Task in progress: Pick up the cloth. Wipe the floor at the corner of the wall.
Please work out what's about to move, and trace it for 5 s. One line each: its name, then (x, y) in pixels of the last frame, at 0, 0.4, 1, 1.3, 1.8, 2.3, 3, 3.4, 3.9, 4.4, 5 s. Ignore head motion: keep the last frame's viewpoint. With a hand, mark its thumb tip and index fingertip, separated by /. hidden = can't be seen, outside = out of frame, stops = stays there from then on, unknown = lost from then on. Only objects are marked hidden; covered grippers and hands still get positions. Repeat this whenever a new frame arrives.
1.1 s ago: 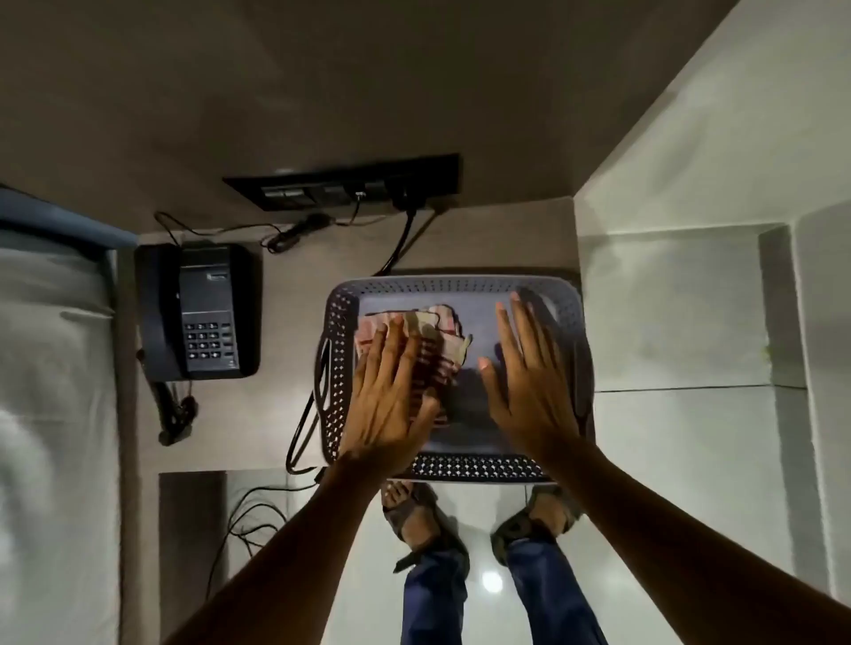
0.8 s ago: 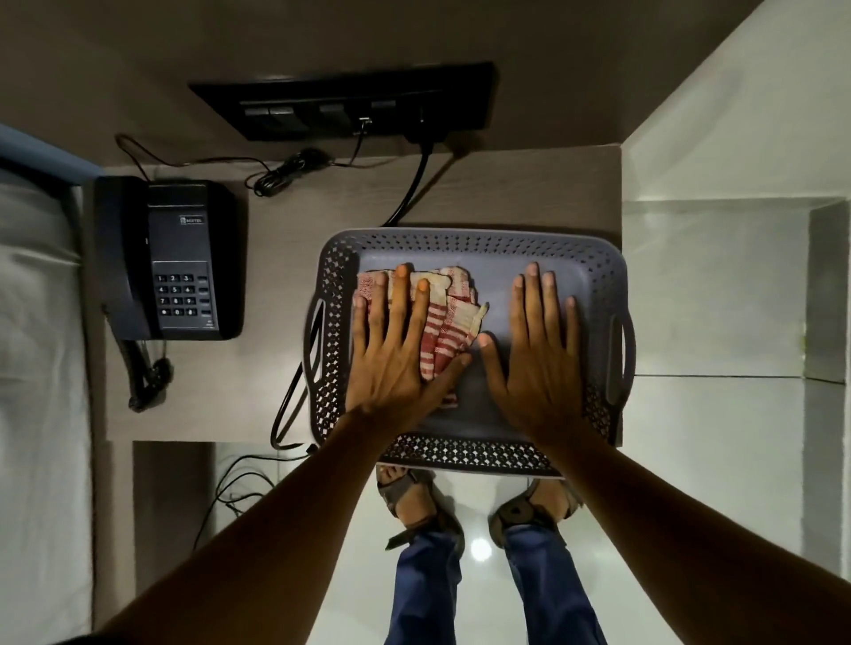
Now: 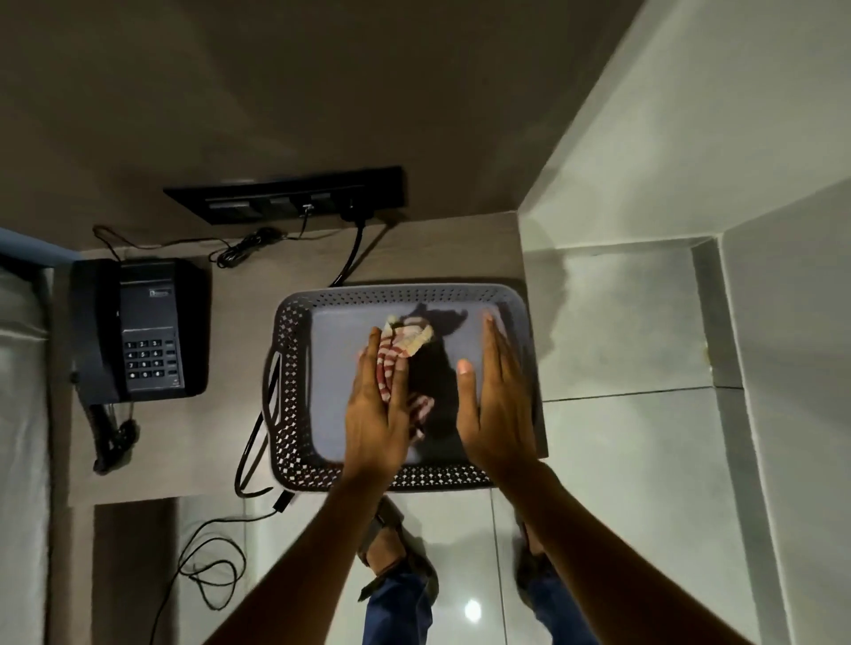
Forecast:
red and white striped cloth: (403, 366) (621, 384) (772, 393) (732, 374) (700, 378) (699, 366) (701, 350) (702, 353) (698, 365) (694, 360) (701, 353)
left hand: (404, 363)/(377, 322) (630, 378)/(570, 321) (777, 384)/(740, 353) (739, 368)/(711, 344) (706, 390)/(712, 368) (704, 379)/(704, 352) (705, 360)/(700, 337) (711, 366)/(709, 338) (704, 379)/(699, 360) (693, 372)/(701, 354) (706, 366)/(707, 347)
right hand: (465, 358)/(491, 315) (681, 435)/(710, 392) (787, 452)/(801, 419) (709, 443)/(733, 418) (675, 435)/(712, 417) (672, 434)/(712, 418) (670, 434)/(710, 418) (671, 433)/(711, 418) (673, 423)/(713, 412) stops

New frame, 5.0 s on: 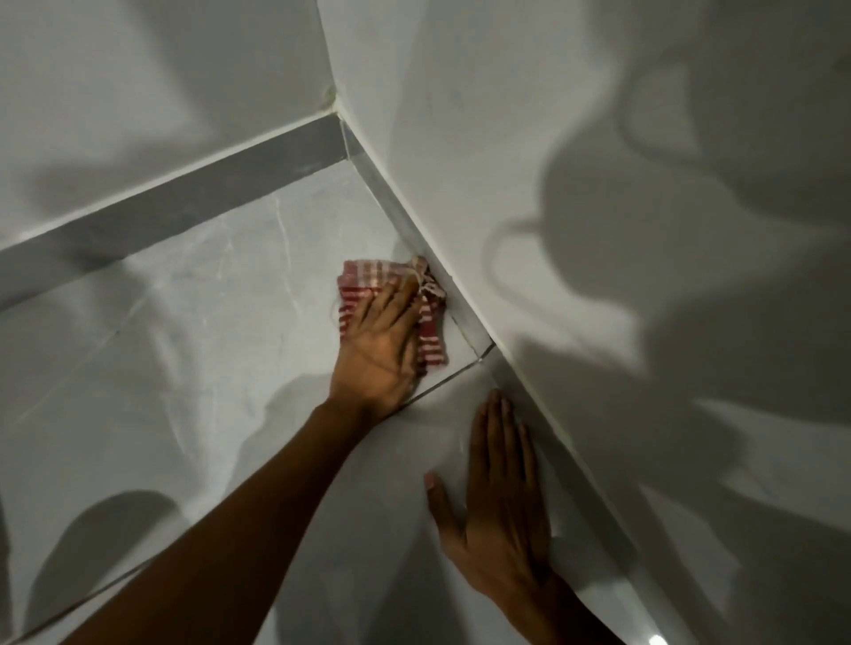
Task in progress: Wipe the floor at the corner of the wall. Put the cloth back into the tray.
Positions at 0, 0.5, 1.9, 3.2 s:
red and white striped cloth: (394, 311) (395, 309) (372, 439) hidden
left hand: (416, 331)/(417, 296) (422, 330)/(421, 294) (347, 414)/(383, 431) unknown
right hand: (435, 469)/(494, 408) (433, 473)/(490, 409) (495, 578)/(531, 423) unknown

